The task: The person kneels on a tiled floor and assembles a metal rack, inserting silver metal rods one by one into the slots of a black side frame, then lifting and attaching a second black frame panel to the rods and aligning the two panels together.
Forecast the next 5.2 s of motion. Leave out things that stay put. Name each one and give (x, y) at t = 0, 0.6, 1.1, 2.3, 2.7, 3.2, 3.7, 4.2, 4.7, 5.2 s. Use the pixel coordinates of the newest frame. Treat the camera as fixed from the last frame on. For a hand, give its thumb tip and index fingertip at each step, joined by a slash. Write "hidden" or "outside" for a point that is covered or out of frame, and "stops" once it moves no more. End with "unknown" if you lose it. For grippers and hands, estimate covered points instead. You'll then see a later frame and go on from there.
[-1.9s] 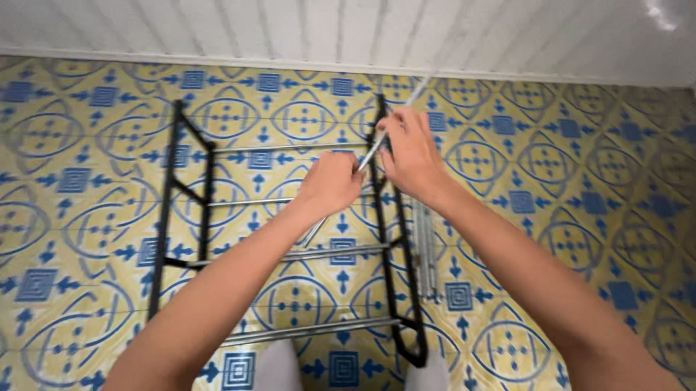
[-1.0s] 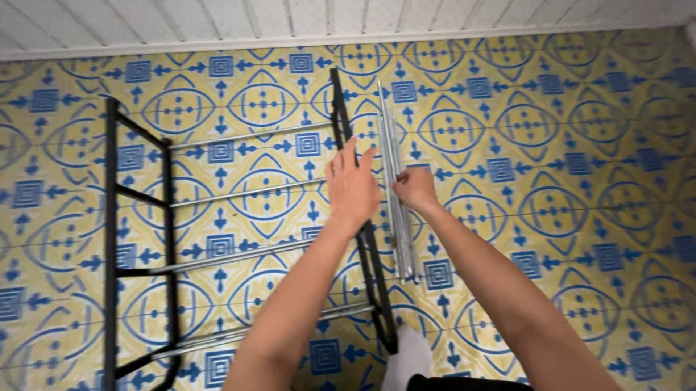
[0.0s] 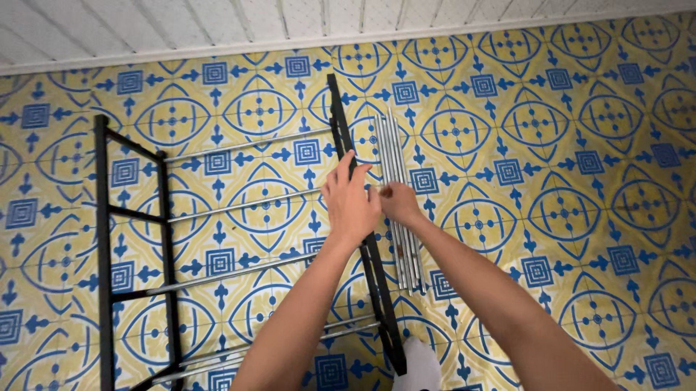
black metal rack with silver crossbars: (248, 241) (253, 238) (246, 204) (252, 198) (248, 194) stops
silver metal rod: (252, 269) (252, 269) (247, 227) (253, 217) (252, 215) (254, 211) (252, 211) (253, 210) (252, 213) (248, 215)
left hand: (371, 190)/(367, 167) (317, 224)/(319, 199) (294, 230)/(288, 218) (289, 215)/(283, 210) (289, 211)/(279, 212) (291, 210)/(281, 209) (284, 208)/(280, 211) (286, 210)/(277, 201) (282, 210)/(272, 214) (280, 211)/(270, 211)
right hand: (375, 195)/(383, 195) (357, 210)/(361, 200) (350, 171)/(354, 163) (368, 177)/(366, 176) (368, 176)/(365, 184) stops

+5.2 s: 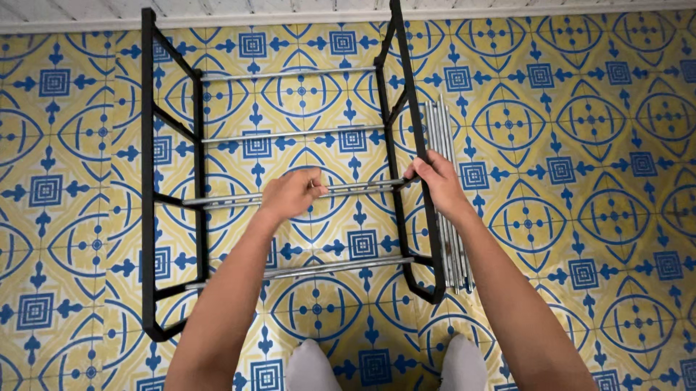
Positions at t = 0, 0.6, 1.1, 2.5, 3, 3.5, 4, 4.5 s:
black metal rack with silver crossbars: (294, 169) (294, 166) (293, 168) (295, 173) (287, 168) (278, 177) stops
silver metal rod: (294, 192) (296, 189) (294, 189) (296, 192) (310, 188) (307, 194) (312, 190) (316, 188)
left hand: (326, 190)/(316, 190) (333, 190)/(322, 186) (331, 188)/(319, 190) (288, 199)/(287, 182) (186, 213)/(174, 178) (175, 199)/(166, 176) (173, 201)/(158, 171) (177, 201)/(161, 172)
right hand: (418, 159)/(412, 169) (419, 159)/(413, 167) (418, 160)/(412, 169) (302, 173)/(298, 147) (261, 192)/(260, 175) (266, 198)/(262, 193) (270, 194)/(264, 191) (269, 191)/(271, 189)

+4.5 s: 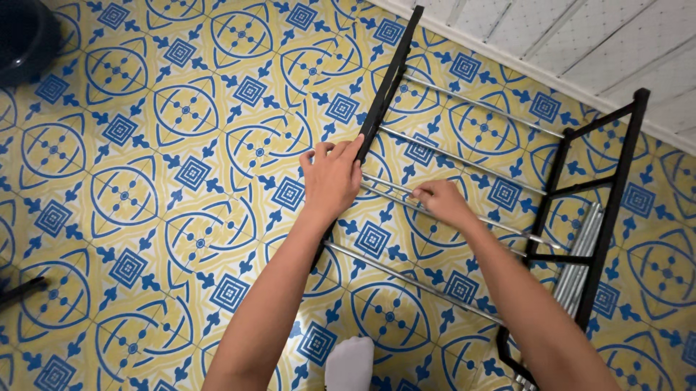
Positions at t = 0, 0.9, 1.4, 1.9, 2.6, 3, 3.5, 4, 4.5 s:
right hand: (415, 192)/(414, 191) (425, 195)/(421, 195) (421, 201)/(426, 197) (433, 202)/(427, 201) (425, 197)/(430, 192) (433, 200)/(428, 198) (428, 200)/(435, 191) (433, 200)/(434, 196) (430, 195)/(431, 206)

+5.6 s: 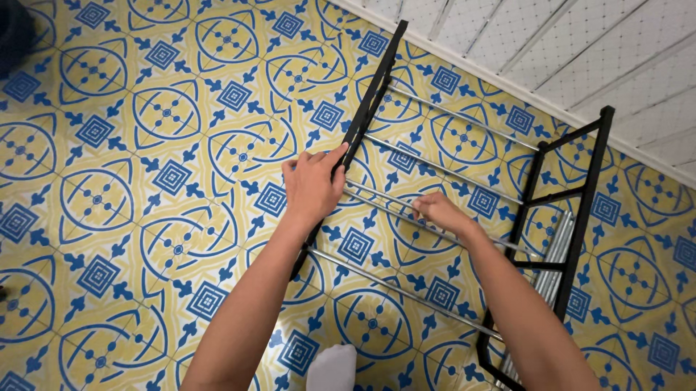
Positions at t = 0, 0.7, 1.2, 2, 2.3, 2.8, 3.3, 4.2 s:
black metal rack with silver crossbars: (439, 198) (437, 199) (437, 199) (447, 212) (447, 212) (447, 212) (447, 212) (463, 192)
silver metal rod: (442, 218) (438, 222) (452, 209) (509, 208) (583, 233) (630, 258) (560, 276) (549, 282)
left hand: (341, 172)/(344, 146) (339, 172)/(342, 147) (339, 172)/(341, 147) (494, 223)/(490, 214) (577, 254)/(566, 254) (625, 307)/(597, 299) (570, 281)/(559, 234) (578, 282)/(567, 232)
right hand: (412, 202)/(415, 219) (411, 208)/(410, 214) (433, 198)/(438, 212) (527, 215)/(523, 201) (604, 228)/(616, 220) (630, 262)/(621, 254) (562, 273)/(566, 272) (530, 270)/(539, 271)

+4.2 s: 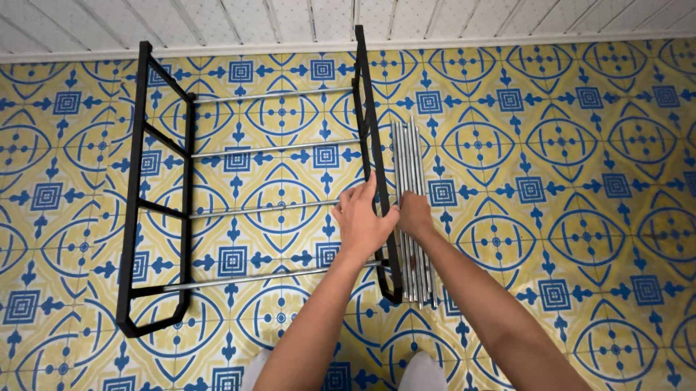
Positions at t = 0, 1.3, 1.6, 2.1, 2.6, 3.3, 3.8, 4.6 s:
black metal rack with silver crossbars: (268, 182) (283, 144) (282, 150) (279, 151) (280, 155) (283, 153) (281, 151) (275, 154)
silver metal rod: (272, 276) (285, 229) (286, 234) stops
left hand: (396, 211)/(371, 173) (342, 234)/(337, 217) (343, 236)/(333, 225) (341, 236)/(332, 235) (344, 237)/(333, 234) (342, 234)/(336, 234) (341, 231)/(337, 235) (336, 238)/(327, 239)
right hand: (394, 210)/(403, 207) (398, 176)/(396, 176) (403, 191)/(399, 193) (404, 198)/(400, 202) (405, 197)/(400, 198) (410, 209)/(399, 223) stops

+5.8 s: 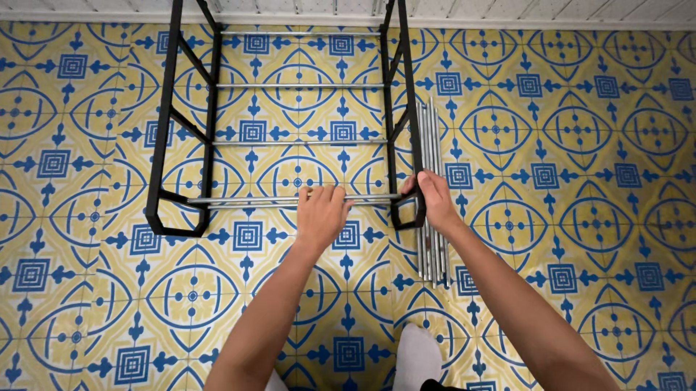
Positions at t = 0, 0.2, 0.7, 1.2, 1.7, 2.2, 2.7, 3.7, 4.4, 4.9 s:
black metal rack with silver crossbars: (294, 114) (291, 116) (290, 113) (291, 121) (289, 130) (290, 127) (284, 119) (276, 123) (267, 121) (270, 119)
silver metal rod: (294, 199) (292, 201) (285, 189) (294, 195) (298, 206) (313, 205) (314, 190) (313, 189) (310, 193) (318, 183)
left hand: (351, 201)/(341, 195) (355, 200)/(342, 199) (342, 186)/(329, 185) (350, 191)/(335, 188) (323, 212)/(328, 196) (210, 187)/(203, 165) (200, 177)/(188, 164) (191, 182)/(182, 163) stops
right hand: (423, 173)/(410, 188) (423, 175)/(411, 189) (437, 171)/(423, 189) (415, 174)/(411, 178) (370, 188)/(371, 165) (275, 197)/(270, 178) (252, 197)/(257, 188) (267, 196)/(263, 192) (269, 196)/(266, 191) (276, 188)/(274, 186)

